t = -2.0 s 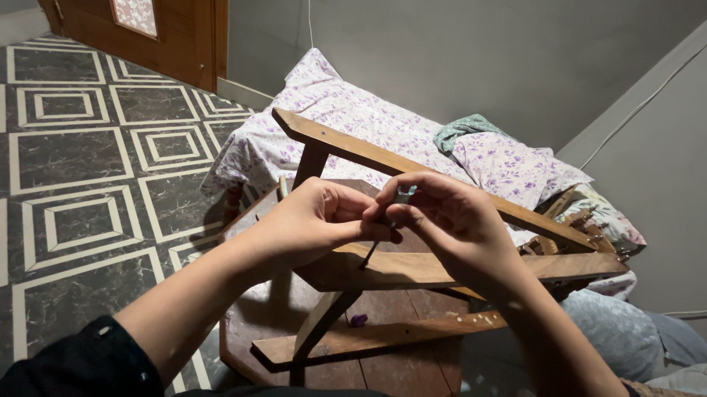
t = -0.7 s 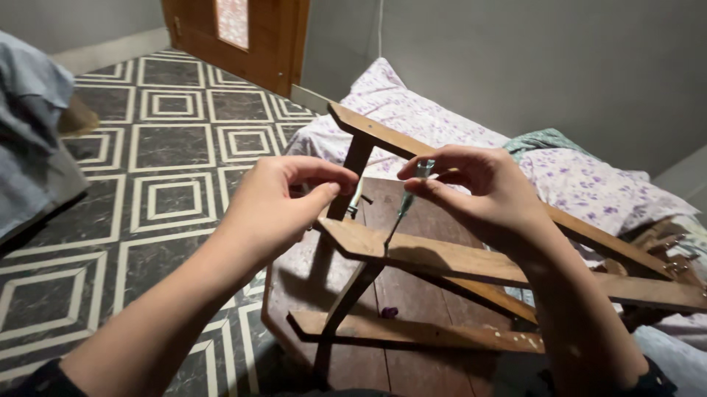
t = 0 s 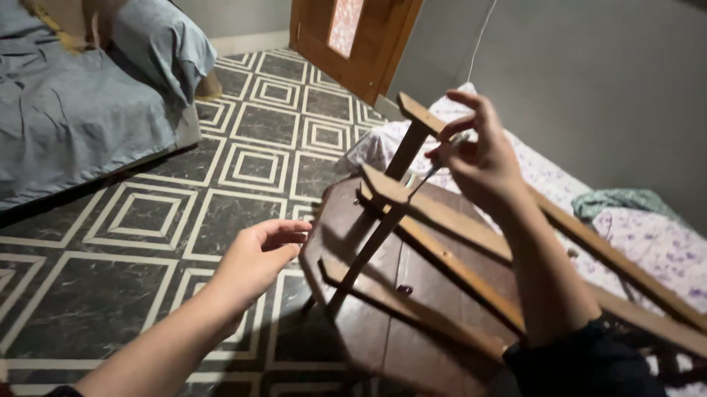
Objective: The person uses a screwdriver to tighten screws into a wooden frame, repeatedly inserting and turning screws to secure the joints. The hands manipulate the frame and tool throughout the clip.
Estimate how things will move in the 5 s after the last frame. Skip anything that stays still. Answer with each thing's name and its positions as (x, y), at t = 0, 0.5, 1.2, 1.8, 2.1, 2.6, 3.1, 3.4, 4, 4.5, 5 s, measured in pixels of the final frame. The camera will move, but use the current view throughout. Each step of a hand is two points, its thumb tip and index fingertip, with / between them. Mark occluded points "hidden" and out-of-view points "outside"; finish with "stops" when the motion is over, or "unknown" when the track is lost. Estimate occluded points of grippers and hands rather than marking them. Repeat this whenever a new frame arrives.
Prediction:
green-handled screwdriver: (435, 168) (428, 172) (439, 169) (405, 167) (400, 171) (406, 172) (430, 189) (427, 188) (435, 190) (430, 184) (427, 180)
wooden frame: (486, 238) (486, 238) (459, 224) (443, 222) (440, 224) (436, 223) (436, 220) (434, 219) (436, 219) (438, 219) (442, 221)
small metal screw: (409, 200) (408, 203) (405, 195) (384, 185) (378, 188) (380, 191) (394, 204) stops
left hand: (295, 248)/(307, 232) (358, 166)/(355, 146) (367, 171)/(383, 177) (351, 159)/(360, 160) (346, 170)/(356, 175) (343, 166)/(353, 171) (345, 165)/(356, 168) (345, 164)/(356, 170) (346, 164)/(358, 169) (349, 164)/(360, 169) (348, 165)/(360, 178)
right hand: (444, 151)/(451, 99) (437, 141)/(434, 83) (463, 130)/(465, 110) (436, 107)/(439, 140) (444, 98)/(445, 150) (456, 98)/(453, 148) (496, 158)/(480, 176) (499, 143)/(477, 175) (520, 137)/(487, 178) (496, 112)/(483, 160) (483, 108)/(482, 149)

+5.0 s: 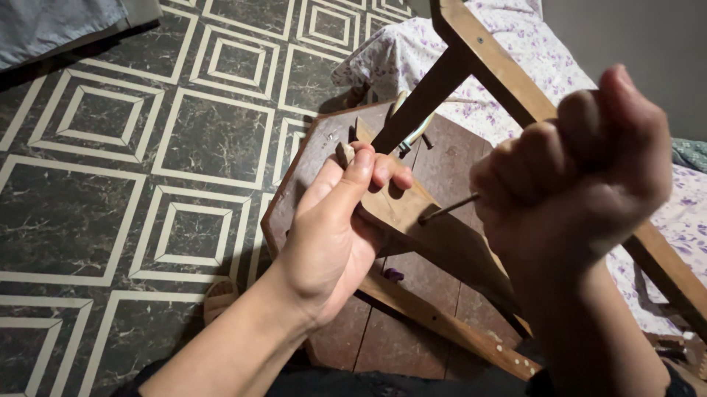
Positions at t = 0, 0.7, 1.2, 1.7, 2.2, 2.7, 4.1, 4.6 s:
green-handled screwdriver: (484, 194) (580, 194) (621, 223) hidden hidden hidden (500, 151) (501, 137)
wooden frame: (492, 265) (531, 296) (585, 338) (566, 324) (563, 335) (563, 327) (545, 293) (585, 357)
small metal screw: (422, 219) (456, 227) (456, 227) (456, 227) (456, 227) (456, 227) (435, 199) (428, 198)
left hand: (355, 151)/(372, 175) (390, 176)/(388, 147) (463, 291)/(443, 173) (435, 260)/(432, 189) (432, 277)/(442, 238) (386, 256)/(396, 223) (396, 247)/(370, 163) (354, 214)/(304, 78)
right hand: (646, 86)/(615, 173) (696, 192)/(693, 188) (517, 281)/(536, 162) (475, 292)/(480, 221) (473, 292)/(473, 215) (460, 285)/(459, 224) (573, 106)/(582, 66) (540, 102)/(546, 64)

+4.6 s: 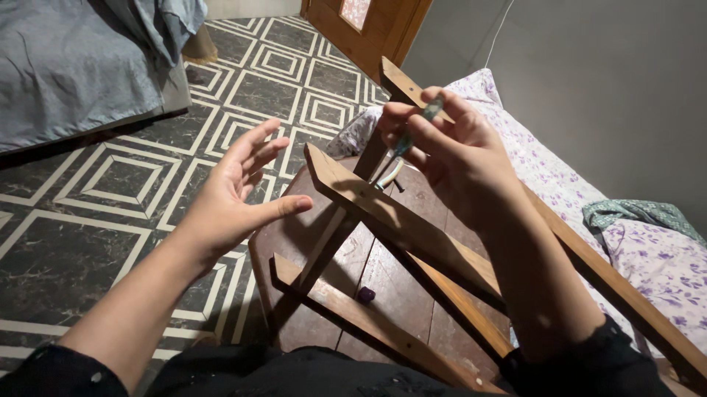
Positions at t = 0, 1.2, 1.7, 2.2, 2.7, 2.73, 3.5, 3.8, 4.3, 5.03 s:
green-handled screwdriver: (402, 147) (376, 144) (386, 150) (393, 156) (406, 169) (412, 168) (397, 165) (388, 155) (381, 150) (387, 151)
small metal screw: (363, 194) (352, 199) (355, 197) (355, 203) (354, 208) (354, 208) (357, 202) (357, 199) (349, 201) (356, 206)
left hand: (310, 206)/(277, 122) (367, 165)/(375, 149) (380, 170)/(392, 161) (370, 181)/(391, 173) (375, 167)/(392, 153) (371, 159)/(388, 141) (368, 140)/(389, 121) (373, 175)/(380, 166) (381, 172)/(387, 167) (388, 178)/(394, 178)
right hand: (417, 122)/(419, 101) (384, 144)/(380, 119) (384, 148)/(386, 124) (388, 156)/(396, 133) (419, 152)/(425, 129) (427, 151)/(433, 130) (405, 148)/(415, 128) (387, 148)/(392, 128) (382, 151)/(371, 130) (397, 149)/(382, 120)

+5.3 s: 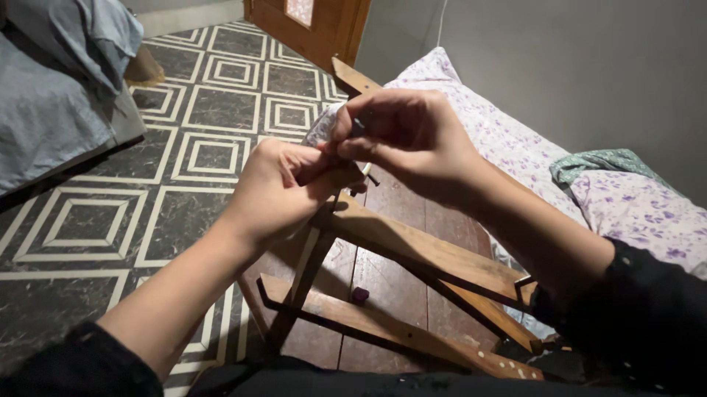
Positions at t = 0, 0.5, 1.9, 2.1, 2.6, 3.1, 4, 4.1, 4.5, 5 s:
green-handled screwdriver: (351, 149) (336, 167) (338, 209) (328, 206) (318, 202) (327, 193) (347, 179) (349, 174) (354, 181) (361, 192)
small metal screw: (333, 213) (322, 204) (318, 226) (315, 224) (315, 222) hidden hidden hidden (327, 238) hidden
left hand: (354, 177)/(361, 177) (340, 181)/(354, 178) (297, 111)/(342, 119) (296, 110)/(341, 118) (291, 107)/(332, 109) (317, 203)/(347, 148) (338, 206)/(358, 198) (339, 204)/(360, 200) (343, 205)/(365, 203) (345, 218)/(366, 220)
right hand: (350, 148)/(339, 124) (347, 147)/(336, 122) (352, 206)/(357, 186) (343, 209)/(346, 187) (341, 214)/(330, 185) (342, 184)/(344, 164) (353, 180)/(340, 151) (356, 180)/(342, 145) (346, 187)/(341, 167) (344, 182)/(341, 168)

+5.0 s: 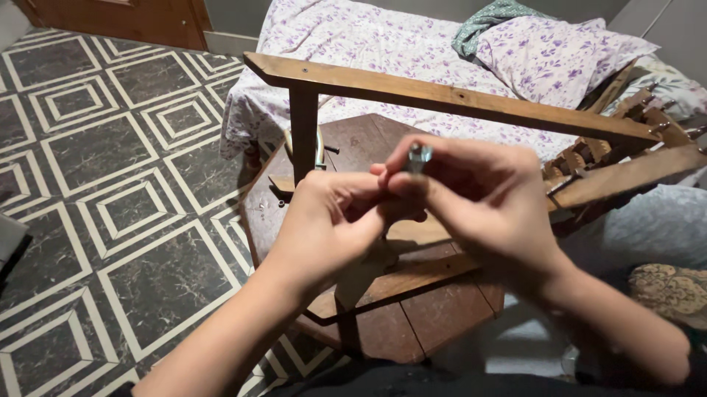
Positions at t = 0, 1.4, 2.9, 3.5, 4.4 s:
green-handled screwdriver: (412, 176) (415, 177) (364, 125) (367, 108) hidden
left hand: (399, 208)/(418, 198) (303, 119)/(341, 102) (337, 144)/(379, 104) (360, 141)/(353, 140) (290, 107)/(374, 144)
right hand: (406, 178)/(392, 166) (425, 153)/(419, 132) (435, 22)/(379, 121) (370, 33)/(313, 79) (361, 73)/(329, 53)

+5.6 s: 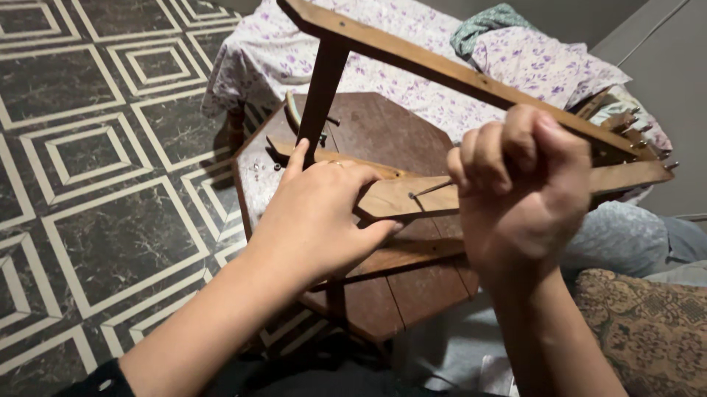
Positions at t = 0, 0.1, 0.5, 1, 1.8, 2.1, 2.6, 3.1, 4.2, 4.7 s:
green-handled screwdriver: (464, 180) (461, 183) (456, 183) (457, 189) (467, 176) (449, 183) (444, 188) (448, 198) (464, 185) (465, 170)
wooden frame: (475, 190) (468, 190) (462, 189) (461, 190) (461, 188) (458, 189) (459, 192) (454, 197) (460, 196) (469, 197)
small metal screw: (411, 196) (411, 195) (406, 193) (409, 197) (429, 203) (414, 200) (410, 199) (408, 208) (422, 212) (413, 210)
left hand: (395, 231)/(378, 181) (394, 229)/(377, 180) (394, 228)/(374, 181) (396, 231)/(375, 187) (403, 230)/(377, 209) (403, 229)/(369, 209) (401, 230)/(375, 200) (400, 241)/(370, 215) (402, 239)/(373, 221) (406, 244)/(375, 225)
right hand: (554, 123)/(529, 180) (561, 128)/(529, 184) (574, 142)/(533, 189) (578, 151)/(536, 196) (584, 79)/(546, 160) (546, 97)/(529, 171) (558, 116)/(512, 173) (570, 156)/(506, 199) (551, 132)/(518, 165) (508, 131)/(491, 157)

